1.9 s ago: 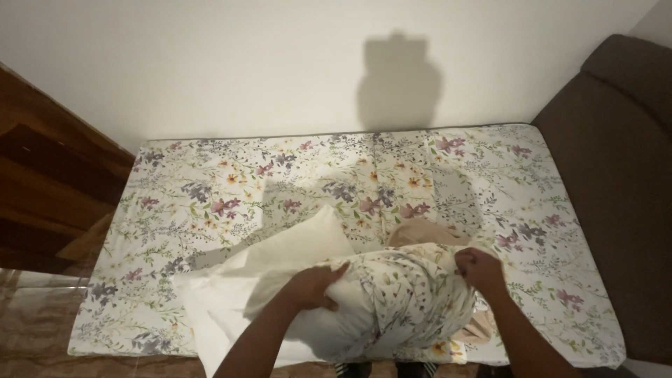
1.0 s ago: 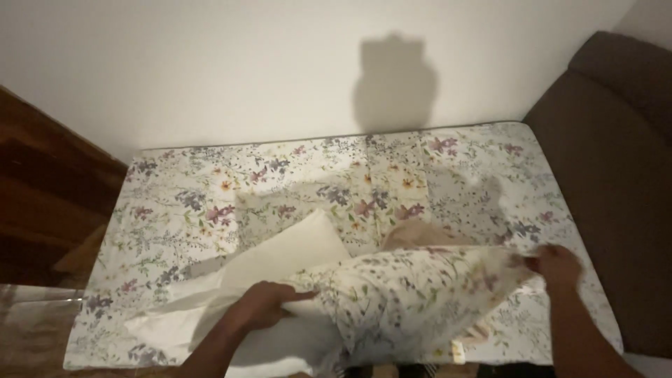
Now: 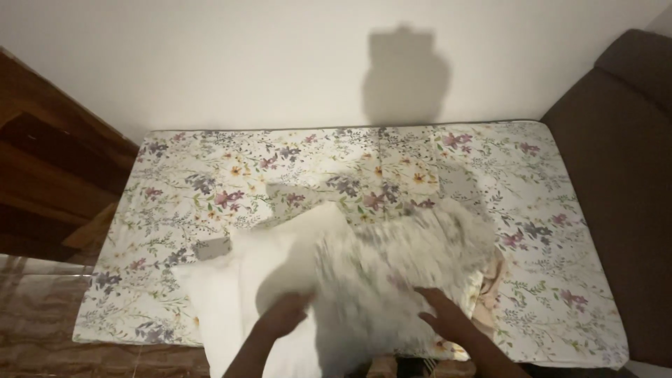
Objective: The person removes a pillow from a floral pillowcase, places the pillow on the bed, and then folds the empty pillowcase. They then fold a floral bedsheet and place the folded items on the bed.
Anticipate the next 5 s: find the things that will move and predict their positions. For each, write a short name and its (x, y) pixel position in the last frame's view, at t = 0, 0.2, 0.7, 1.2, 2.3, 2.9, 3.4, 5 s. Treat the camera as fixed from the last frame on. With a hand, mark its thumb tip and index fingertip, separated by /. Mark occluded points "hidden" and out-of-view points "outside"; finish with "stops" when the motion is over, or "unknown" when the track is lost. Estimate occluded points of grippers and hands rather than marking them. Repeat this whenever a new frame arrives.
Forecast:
large white pillow: (299, 289) (293, 326) (288, 357) (290, 365) (314, 313) (306, 294) (285, 274) (304, 269)
floral pillowcase: (404, 273) (393, 284) (391, 307) (399, 302) (495, 289) (455, 265) (441, 261) (484, 219)
left hand: (307, 317)/(313, 292) (314, 308)/(317, 287) (305, 339)/(315, 315) (301, 344)/(319, 322) (223, 329)/(243, 301) (275, 282)/(284, 257) (306, 347)/(303, 316) (284, 316)/(276, 287)
right hand: (419, 313)/(415, 289) (404, 315)/(399, 284) (415, 274)/(409, 252) (443, 262)/(431, 253) (608, 263)/(616, 268) (399, 279)/(408, 284) (388, 242)/(385, 243) (528, 251)/(524, 239)

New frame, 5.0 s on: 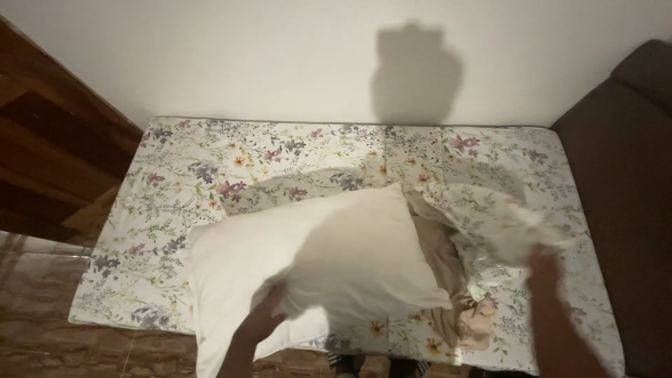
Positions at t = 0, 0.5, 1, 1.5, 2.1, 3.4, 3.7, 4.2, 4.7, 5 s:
large white pillow: (310, 268) (310, 270) (354, 277) outside outside stops
small white pillow: hidden hidden hidden hidden hidden (282, 274) (291, 277) (406, 287) outside outside
left hand: (287, 314)/(280, 284) (232, 315)/(205, 298) (270, 268)/(270, 246) (513, 365)/(515, 341) outside (233, 313)/(203, 306) (231, 311)/(218, 299) (326, 268)/(321, 249) outside/(571, 365) outside
right hand: (538, 265)/(535, 253) (406, 264)/(416, 276) (478, 332)/(476, 335) outside outside (353, 254)/(372, 250) (370, 258)/(375, 261) (512, 331)/(504, 343) outside outside

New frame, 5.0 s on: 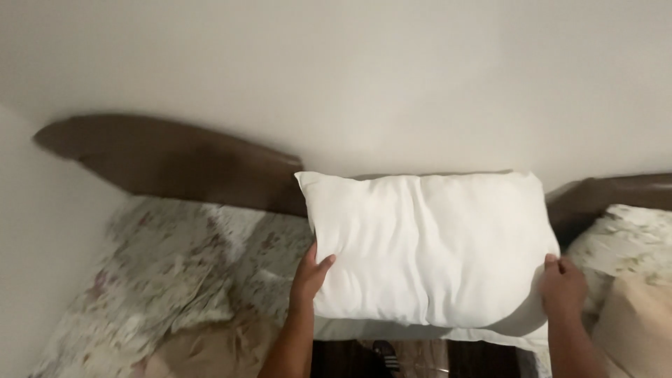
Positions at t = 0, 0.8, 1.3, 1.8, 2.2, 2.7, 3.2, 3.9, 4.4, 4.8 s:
beige pillowcase: (210, 355) (210, 355) (210, 355) (228, 346) outside outside outside outside outside outside
left hand: (332, 256)/(319, 235) (323, 267)/(306, 243) outside/(201, 377) outside outside outside outside outside outside outside
right hand: (551, 257)/(549, 265) (446, 214)/(449, 201) (255, 313)/(252, 303) (286, 346)/(293, 338) outside outside outside outside outside outside

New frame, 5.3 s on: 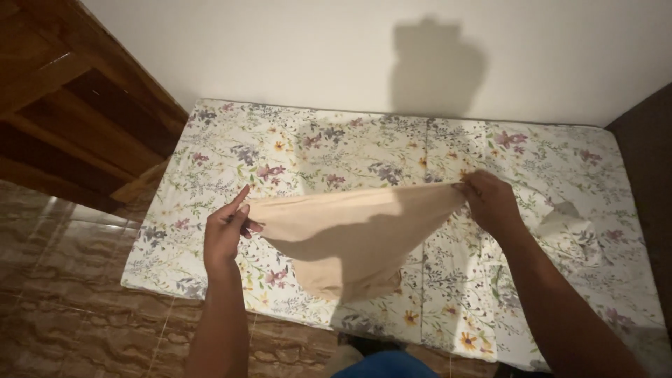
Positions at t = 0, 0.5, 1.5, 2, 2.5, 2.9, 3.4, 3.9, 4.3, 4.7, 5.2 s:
beige pillowcase: (349, 236) (331, 184) (334, 237) (344, 273) (337, 240) (343, 233) (344, 239) (322, 236) (314, 235) (317, 239) (315, 241)
left hand: (245, 207)/(243, 188) (220, 134)/(216, 114) (242, 287)/(246, 271) (263, 341)/(268, 324) (269, 249)/(272, 233) (282, 211)/(284, 199) (289, 259)/(284, 245) (290, 274)/(284, 262) (293, 268)/(286, 257) (295, 270)/(282, 257) (301, 263)/(297, 253)
right hand: (458, 185)/(459, 183) (452, 113)/(444, 108) (430, 299)/(424, 291) (427, 350)/(430, 345) (414, 238)/(414, 234) (402, 195)/(403, 197) (391, 235)/(401, 236) (337, 222)/(337, 221) (312, 256)/(315, 244) (329, 261)/(336, 258) (336, 273)/(340, 280)

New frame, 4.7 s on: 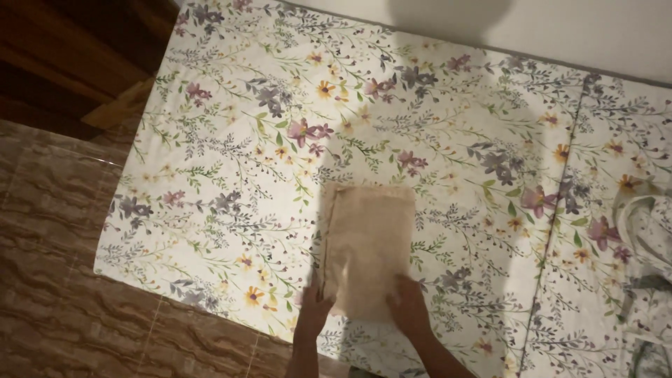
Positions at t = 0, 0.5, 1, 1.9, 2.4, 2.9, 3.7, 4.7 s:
beige pillowcase: (368, 250) (365, 258) (484, 354) outside outside outside hidden hidden
left hand: (334, 297)/(315, 270) (353, 312)/(344, 284) outside/(475, 331) outside outside outside outside outside/(620, 342)
right hand: (387, 294)/(394, 284) (393, 309)/(398, 320) outside outside outside outside outside (633, 330)/(628, 321)

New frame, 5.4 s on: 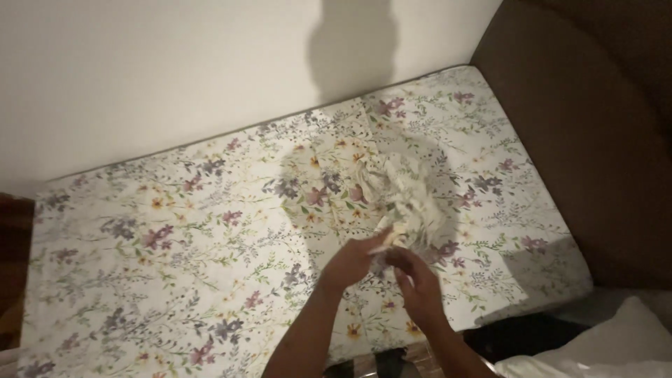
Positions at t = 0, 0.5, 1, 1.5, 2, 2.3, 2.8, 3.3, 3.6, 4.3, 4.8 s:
floral pillowcase: (401, 205) (333, 274) (163, 338) outside (105, 332) outside outside (276, 374) (279, 372) (261, 275) (281, 274)
left hand: (383, 254)/(390, 224) (282, 260)/(288, 202) (43, 315)/(13, 268) (28, 368)/(10, 328) (41, 305)/(46, 280) outside outside outside outside (204, 275)/(192, 256) (244, 337)/(231, 319)
right hand: (397, 271)/(395, 253) (380, 285)/(382, 274) (366, 251)/(365, 250) (303, 250)/(304, 251) (276, 214)/(276, 214) (272, 172)/(262, 169) (356, 341)/(350, 329) outside outside (342, 211)/(346, 204) (352, 278)/(364, 278)

